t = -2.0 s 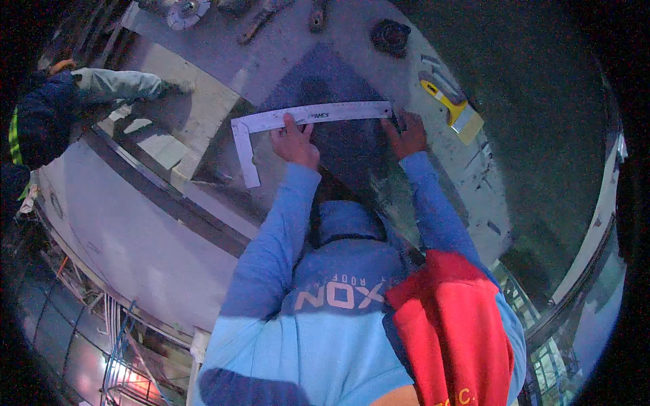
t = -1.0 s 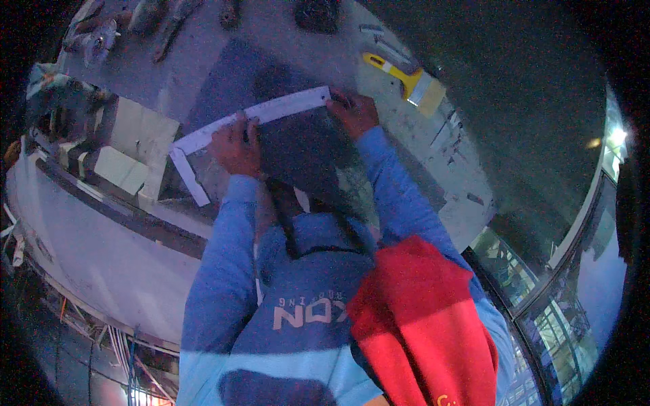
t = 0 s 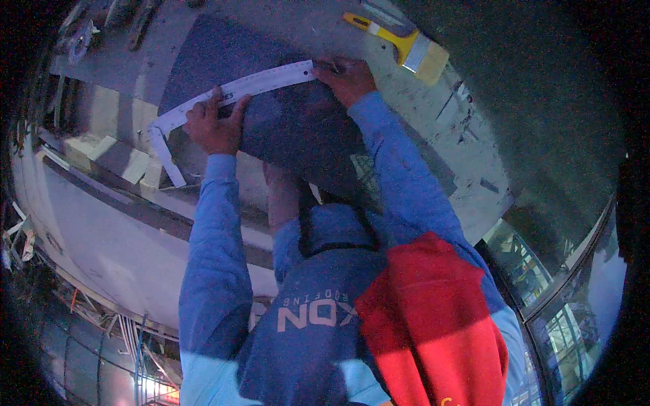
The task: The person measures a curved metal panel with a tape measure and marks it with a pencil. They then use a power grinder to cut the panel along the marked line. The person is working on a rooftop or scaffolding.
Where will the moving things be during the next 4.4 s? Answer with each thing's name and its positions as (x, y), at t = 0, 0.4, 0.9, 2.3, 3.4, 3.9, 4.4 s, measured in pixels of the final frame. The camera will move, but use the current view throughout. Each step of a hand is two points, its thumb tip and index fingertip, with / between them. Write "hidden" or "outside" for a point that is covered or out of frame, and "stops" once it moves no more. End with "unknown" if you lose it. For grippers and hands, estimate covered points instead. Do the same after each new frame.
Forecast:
slim marking pencil: (327, 66) (322, 45) (321, 42) (340, 55) (317, 44) (317, 46) (273, 57)
left hand: (247, 102)/(219, 90) (248, 101)/(219, 89) (248, 102)/(220, 89) (238, 94)/(216, 106) (231, 96)/(214, 111) (231, 97)/(214, 111) (236, 95)/(212, 103)
right hand: (311, 75)/(320, 63) (313, 64)/(324, 58) (312, 67)/(322, 60) (326, 61)/(333, 54) (311, 67)/(318, 61) (311, 64)/(319, 58) (316, 66)/(322, 65)

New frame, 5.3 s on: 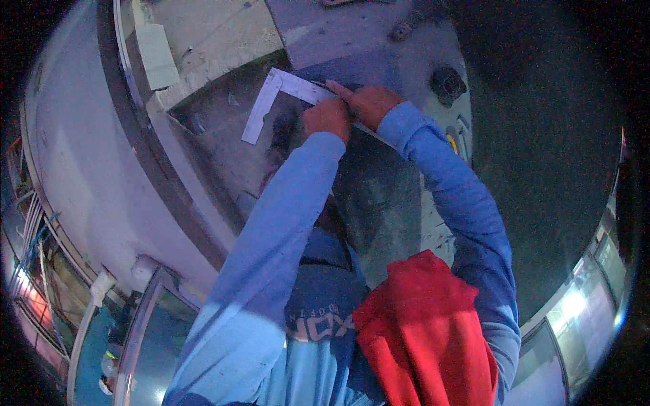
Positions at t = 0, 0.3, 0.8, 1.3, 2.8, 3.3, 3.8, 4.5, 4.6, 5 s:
white L-shaped square ruler: (311, 93) (302, 93) (289, 92) (288, 90) (291, 95) (323, 106) (329, 109) (334, 110) (335, 110) (283, 90)
left hand: (342, 111)/(336, 114) (342, 112)/(324, 99) (327, 108)/(309, 90) (330, 111)/(307, 88) (338, 122)/(305, 95) (349, 120)/(308, 94) (343, 120)/(306, 95) (351, 122)/(311, 93) (352, 121)/(312, 92) (333, 114)/(300, 93)
right hand: (355, 107)/(327, 84) (351, 110)/(324, 86) (345, 113)/(324, 91) (345, 115)/(328, 98) (353, 124)/(331, 101) (388, 141)/(366, 118) (437, 170)/(424, 142) (431, 167)/(408, 144) (417, 158)/(394, 134) (317, 97)/(303, 84)

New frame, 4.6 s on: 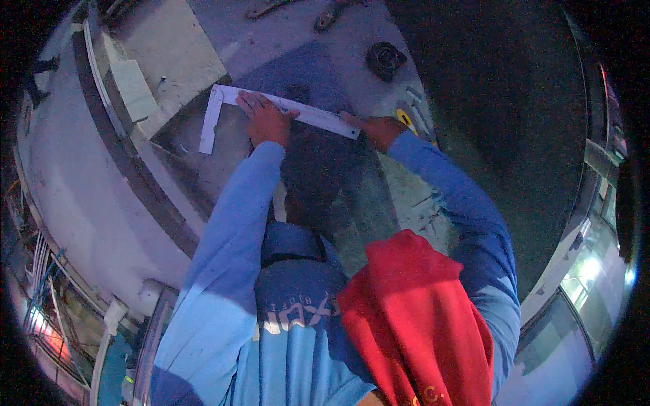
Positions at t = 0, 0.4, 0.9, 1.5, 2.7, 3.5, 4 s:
white L-shaped square ruler: (278, 105) (233, 97) (281, 111) (227, 93) outside hidden hidden
slim marking pencil: hidden hidden (365, 117) (374, 149) hidden hidden hidden
left hand: (297, 111)/(254, 93) (283, 109)/(249, 97) (265, 113)/(232, 94) (192, 143)/(192, 137) unknown
right hand: (372, 134)/(344, 115) (258, 96)/(245, 87) (353, 134)/(371, 107) (367, 159)/(384, 144) (334, 51)/(348, 32) (343, 49)/(360, 30) (287, 8)/outside

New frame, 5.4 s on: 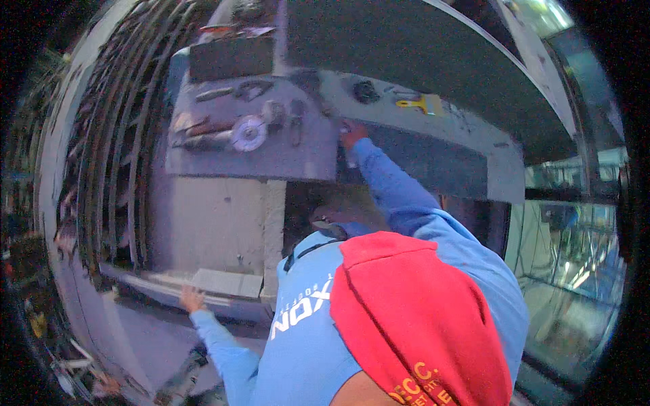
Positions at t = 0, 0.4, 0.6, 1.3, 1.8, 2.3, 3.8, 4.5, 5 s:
slim marking pencil: (348, 150) (344, 146) (342, 144) (333, 134) stops
black tape measure: (366, 91) (361, 92) (330, 99) hidden hidden hidden hidden hidden hidden
corded angle grinder: (221, 138) (221, 138) (221, 138) (221, 138) (221, 138) (221, 138) (375, 118) (292, 35) (356, 18)
left hand: (182, 288)/(184, 284) (279, 235)/(267, 227) (262, 203)/(256, 196) (173, 328)/(172, 321) (238, 276)/(235, 268) (156, 304)/(149, 302) (368, 145)/(362, 113) (159, 109)/(156, 111) (59, 140)/(83, 135)
right hand: (341, 134)/(347, 121) (349, 99)/(357, 82) (325, 120)/(330, 99) (336, 191)/(334, 166) (315, 191)/(309, 168) (305, 195)/(296, 173) (302, 166)/(339, 145) (255, 126)/(299, 58) (294, 116)/(358, 36)

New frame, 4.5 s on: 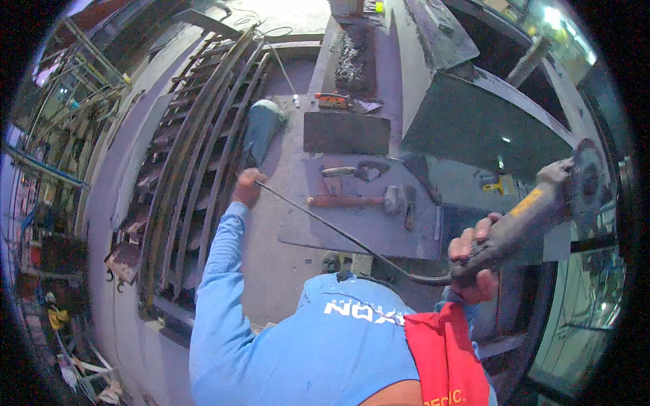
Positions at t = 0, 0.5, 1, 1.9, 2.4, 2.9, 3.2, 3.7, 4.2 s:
corded angle grinder: (523, 218) (569, 240) (551, 179) (368, 166) (382, 157) (394, 146) (416, 143) (430, 204) (461, 224)
left hand: (265, 181)/(260, 181) (162, 212)/(200, 212) outside (297, 268)/(293, 271) (316, 235)/(318, 229) (379, 141)/(447, 162) (415, 133)/(445, 150) (447, 180)/(458, 198) (482, 199)/(487, 208)
right hand: (483, 281)/(498, 213) (525, 290)/(544, 215) (519, 264)/(519, 182) (355, 257)/(391, 208) (380, 256)/(400, 206) (394, 234)/(410, 187) (401, 225)/(438, 200) (415, 256)/(426, 250) (463, 263)/(460, 252)

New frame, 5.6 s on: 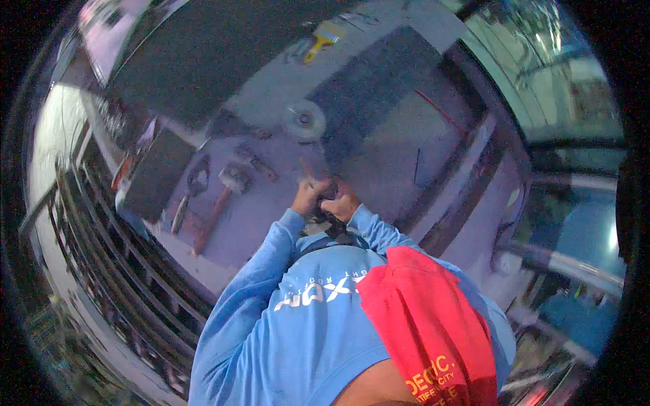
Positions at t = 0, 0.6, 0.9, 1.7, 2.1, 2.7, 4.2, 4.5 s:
corded angle grinder: (313, 157) (312, 128) (312, 120) stops
left hand: (324, 181)/(328, 177) (319, 140)/(312, 136) (316, 126)/(309, 128) (316, 119)/(308, 124) (318, 118)/(311, 124) (318, 118)/(302, 123) (319, 123)/(310, 128) (319, 122)/(308, 129)
right hand: (320, 207)/(319, 188) (306, 169)/(317, 154) (301, 157)/(317, 148) (305, 149)/(317, 141) (304, 150)/(318, 142) stops

